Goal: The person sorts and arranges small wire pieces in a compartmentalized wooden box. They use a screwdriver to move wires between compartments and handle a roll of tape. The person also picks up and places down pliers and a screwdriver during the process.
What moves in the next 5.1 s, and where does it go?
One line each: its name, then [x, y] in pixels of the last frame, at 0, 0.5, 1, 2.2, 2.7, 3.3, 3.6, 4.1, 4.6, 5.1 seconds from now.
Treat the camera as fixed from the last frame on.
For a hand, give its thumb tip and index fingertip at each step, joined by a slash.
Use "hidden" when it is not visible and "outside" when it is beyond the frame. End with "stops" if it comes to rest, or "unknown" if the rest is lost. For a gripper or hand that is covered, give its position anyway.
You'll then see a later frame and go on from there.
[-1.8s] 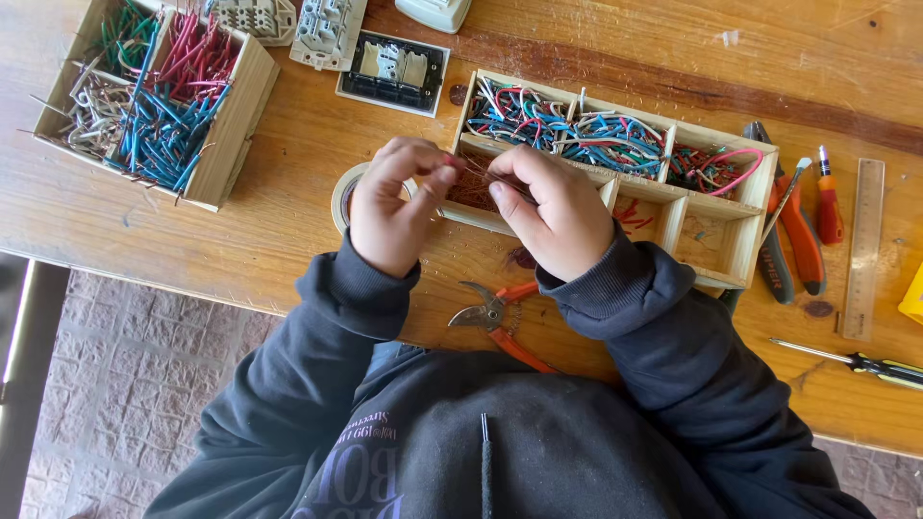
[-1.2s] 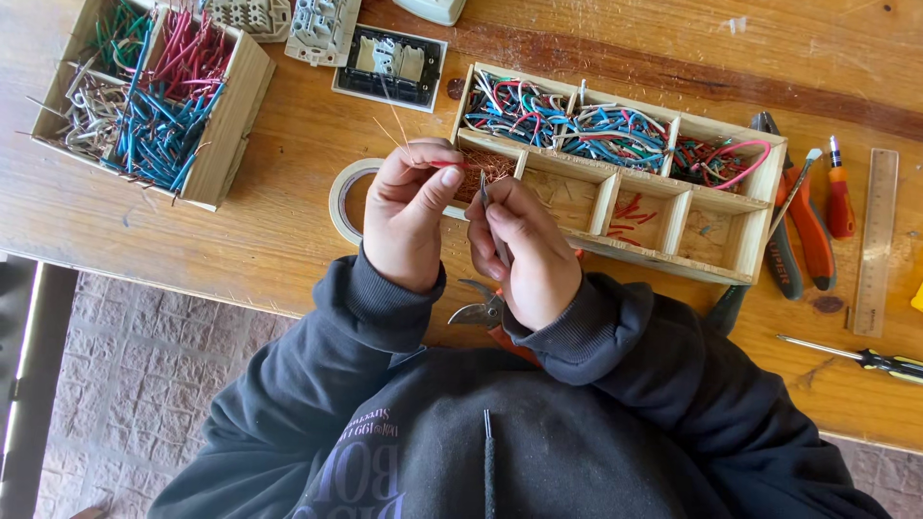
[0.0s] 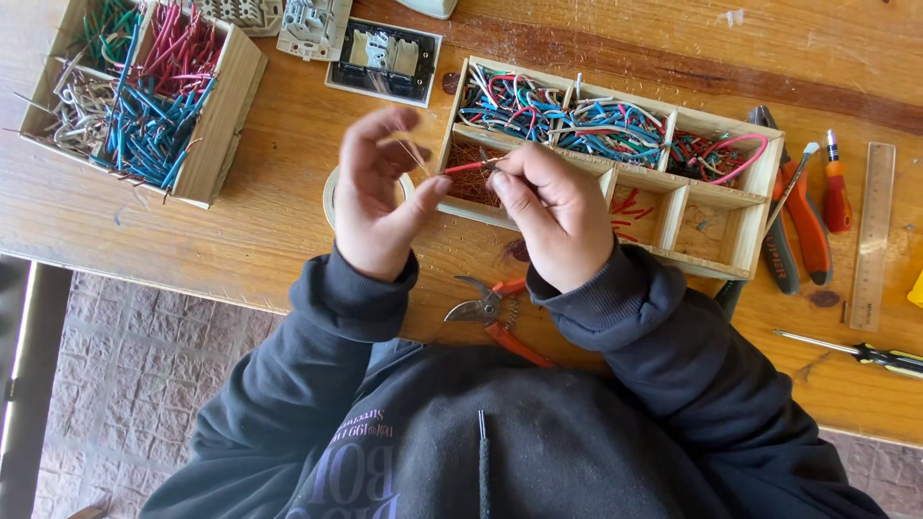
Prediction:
short red insulated wire piece: [464, 169] [461, 158] [467, 170] [463, 178] [459, 181] [461, 180] [444, 192] [426, 199] [422, 192] [439, 185]
left hand: [451, 180]/[406, 119] [463, 154]/[462, 171] [467, 162]/[461, 166] [463, 171]/[453, 191] [461, 177]/[450, 201] [453, 184]/[446, 207] [446, 191]/[431, 219] [426, 186]/[419, 212] [417, 183]/[417, 202] [435, 178]/[430, 193]
right hand: [498, 169]/[487, 193] [494, 173]/[495, 187] [495, 168]/[495, 168] [494, 164]/[494, 172] [492, 167]/[493, 178] [493, 166]/[493, 182] [507, 152]/[507, 167] [514, 156]/[514, 175] [519, 171]/[523, 176] [522, 162]/[518, 155]

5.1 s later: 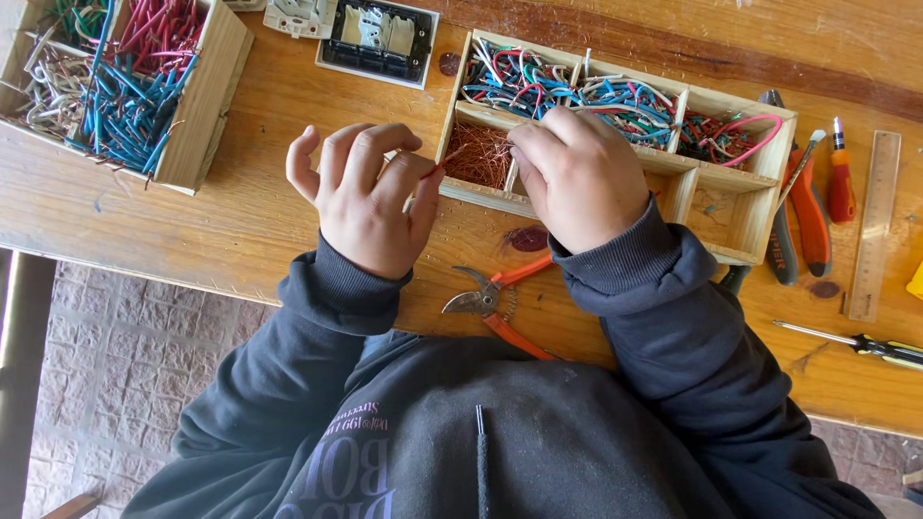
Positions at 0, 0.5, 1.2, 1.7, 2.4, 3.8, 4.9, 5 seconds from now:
short red insulated wire piece: [434, 170] [411, 166] [425, 167] [429, 166] [424, 165] [449, 186] [469, 174] [469, 175]
metal tweezers: hidden hidden [523, 130] [521, 132] [523, 145] [484, 190] hidden hidden
left hand: [430, 162]/[425, 179] [417, 156]/[406, 179] [436, 159]/[419, 179] [438, 159]/[423, 179] [435, 159]/[419, 175] [456, 175]/[444, 189] [470, 171]/[450, 191] [470, 168]/[451, 188]
right hand: [520, 147]/[516, 139] [527, 149]/[501, 124] [525, 154]/[494, 132] [533, 162]/[486, 138] [538, 151]/[509, 114] [468, 178]/[470, 191] [490, 163]/[493, 168] [493, 162]/[496, 167]

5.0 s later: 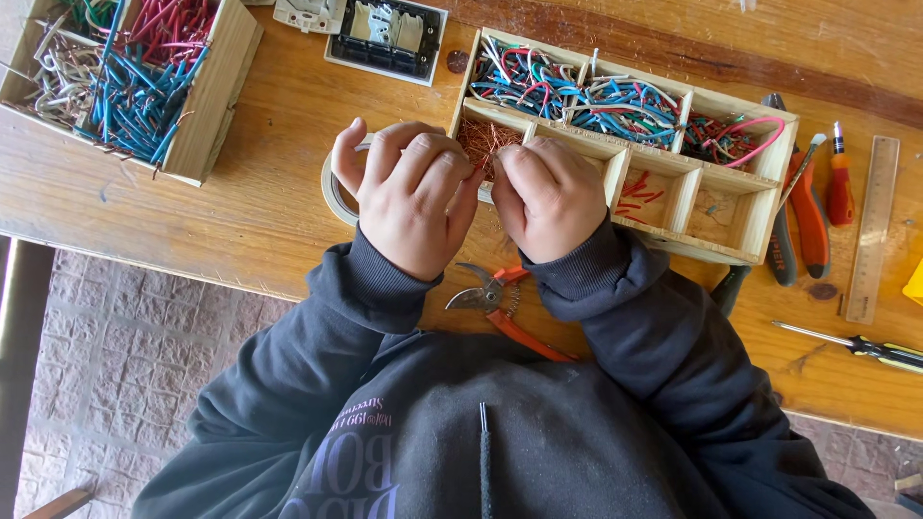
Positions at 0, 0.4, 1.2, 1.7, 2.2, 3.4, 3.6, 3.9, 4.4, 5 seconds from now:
short red insulated wire piece: [477, 172] [476, 168] [452, 170] [421, 188] [413, 176] [442, 189] [440, 189] [432, 187] [432, 180] [423, 182]
metal tweezers: hidden hidden hidden [507, 124] hidden [472, 184] [473, 182] [479, 180] [484, 183] [504, 153]
left hand: [479, 164]/[459, 184] [478, 160]/[458, 180] [450, 163]/[437, 183] [419, 177]/[412, 195] [411, 165]/[406, 182] [443, 182]/[432, 197] [441, 182]/[433, 199] [433, 177]/[423, 196] [432, 172]/[422, 189] [422, 169]/[417, 190]
right hand: [501, 160]/[504, 165] [505, 145]/[510, 162] [519, 133]/[519, 150] [526, 131]/[530, 150] [516, 160]/[513, 150] [487, 184]/[472, 186] [496, 182]/[482, 181] [503, 179]/[491, 179] [490, 176]/[480, 169] [498, 142]/[496, 154]

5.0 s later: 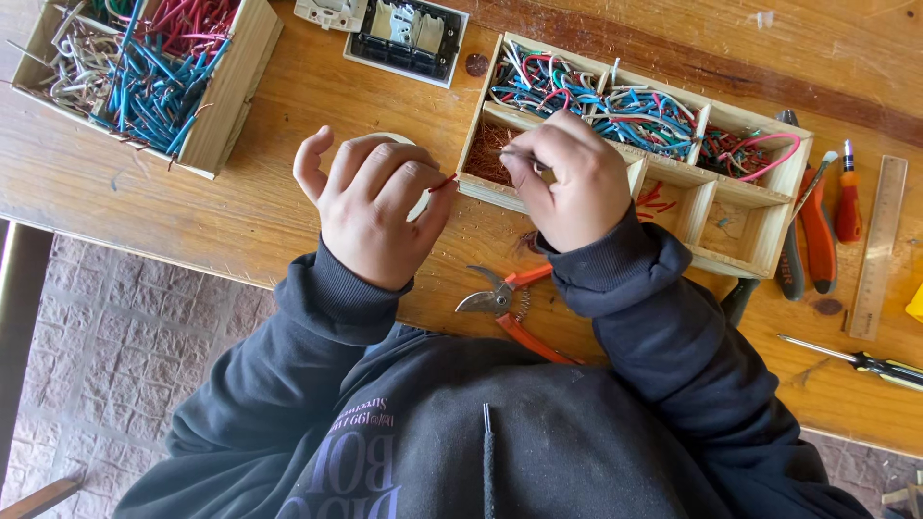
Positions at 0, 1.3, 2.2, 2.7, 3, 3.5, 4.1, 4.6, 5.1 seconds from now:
short red insulated wire piece: [443, 183] [470, 205] [652, 190] hidden hidden hidden hidden hidden hidden
metal tweezers: [522, 157] [529, 213] [689, 179] [485, 260] [470, 268] [478, 274] [431, 243] [427, 236] [442, 231]
thin copper wire strand: hidden hidden [406, 253] [406, 253] hidden hidden hidden [406, 246] [427, 226]
left hand: [442, 171]/[436, 192] [472, 201]/[480, 210] [395, 229]/[399, 229] [397, 239]/[387, 235] [415, 254]/[401, 250] [406, 250]/[397, 248] [409, 250]/[396, 254] [410, 251]/[388, 247] [406, 255]/[386, 253]
right hand: [517, 146]/[514, 158] [481, 222]/[478, 196] [667, 173]/[664, 171] [508, 261]/[499, 249] [492, 267]/[479, 262] [498, 273]/[484, 269] [449, 247]/[446, 250] [443, 244]/[443, 248] [451, 238]/[448, 228]

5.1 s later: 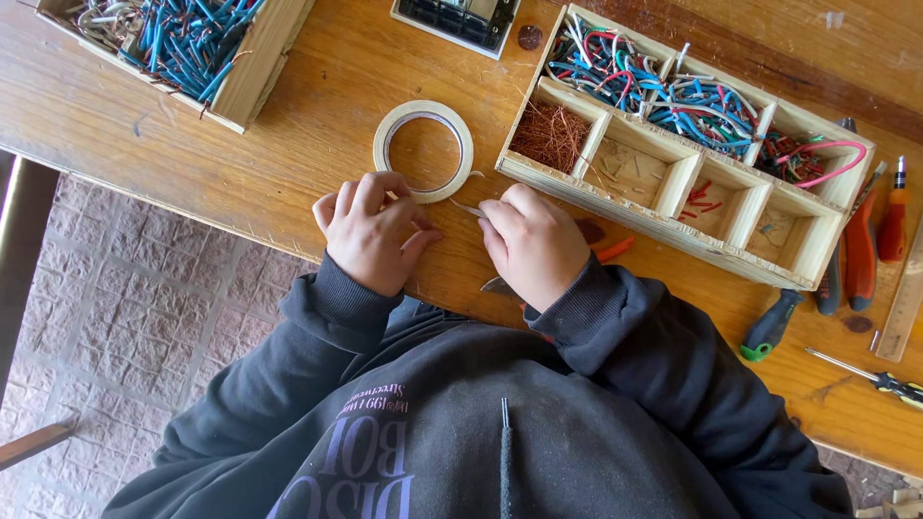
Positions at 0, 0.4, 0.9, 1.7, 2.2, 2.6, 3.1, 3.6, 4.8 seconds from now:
metal tweezers: [475, 212] [476, 215] [471, 214] [468, 219] [492, 223] [500, 234] [508, 234] [505, 233] [455, 222]
thin copper wire strand: [460, 205] [460, 208] hidden hidden hidden [435, 238] hidden hidden hidden
left hand: [436, 233]/[416, 228] [438, 235]/[419, 228] [440, 234]/[417, 222] [446, 235]/[428, 227] [451, 228]/[443, 217] [435, 224]/[423, 213] [438, 216]/[429, 222] [436, 215]/[423, 214] [441, 231]/[394, 197]
right hand: [484, 220]/[481, 209] [489, 219]/[488, 212] [487, 215]/[484, 210] [485, 216]/[477, 216] [503, 225]/[497, 220] [514, 236]/[509, 230] [521, 237]/[516, 228] [519, 237]/[515, 229] [465, 221]/[459, 209]

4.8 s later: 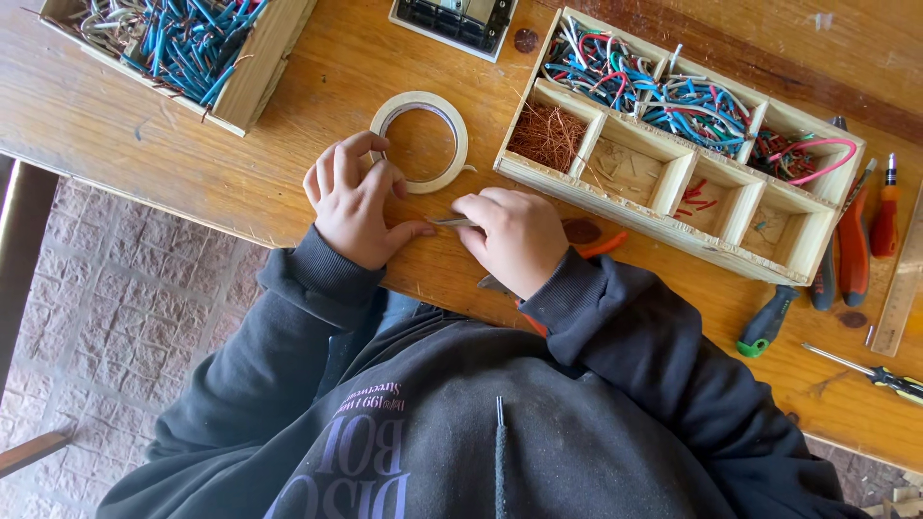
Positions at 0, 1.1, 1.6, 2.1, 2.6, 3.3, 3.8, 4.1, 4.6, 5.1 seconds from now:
metal tweezers: [454, 222] [601, 126] [589, 144] [641, 146] [607, 139] [574, 127] [617, 219] [641, 270] [656, 271] [656, 271]
screwdriver with black and green handle: [815, 255] [815, 255] [815, 255] [815, 255] [815, 255] [815, 255] [815, 255] [815, 255] [815, 255] outside
left hand: [440, 231]/[393, 198] [529, 206]/[527, 143] [572, 216]/[563, 124] [575, 207]/[551, 143] [541, 208]/[548, 147] [540, 202]/[549, 144] [553, 188]/[563, 146] [579, 277]/[594, 248] [587, 265]/[607, 227] [488, 170]/[489, 137]
right hand: [463, 220]/[458, 209] [591, 124]/[589, 123] [594, 143]/[577, 131] [612, 153]/[624, 163] [585, 139]/[593, 154] [567, 128]/[562, 120] [687, 179]/[676, 148] [638, 292]/[641, 303] [761, 301]/[785, 304] [848, 282]/[876, 264]

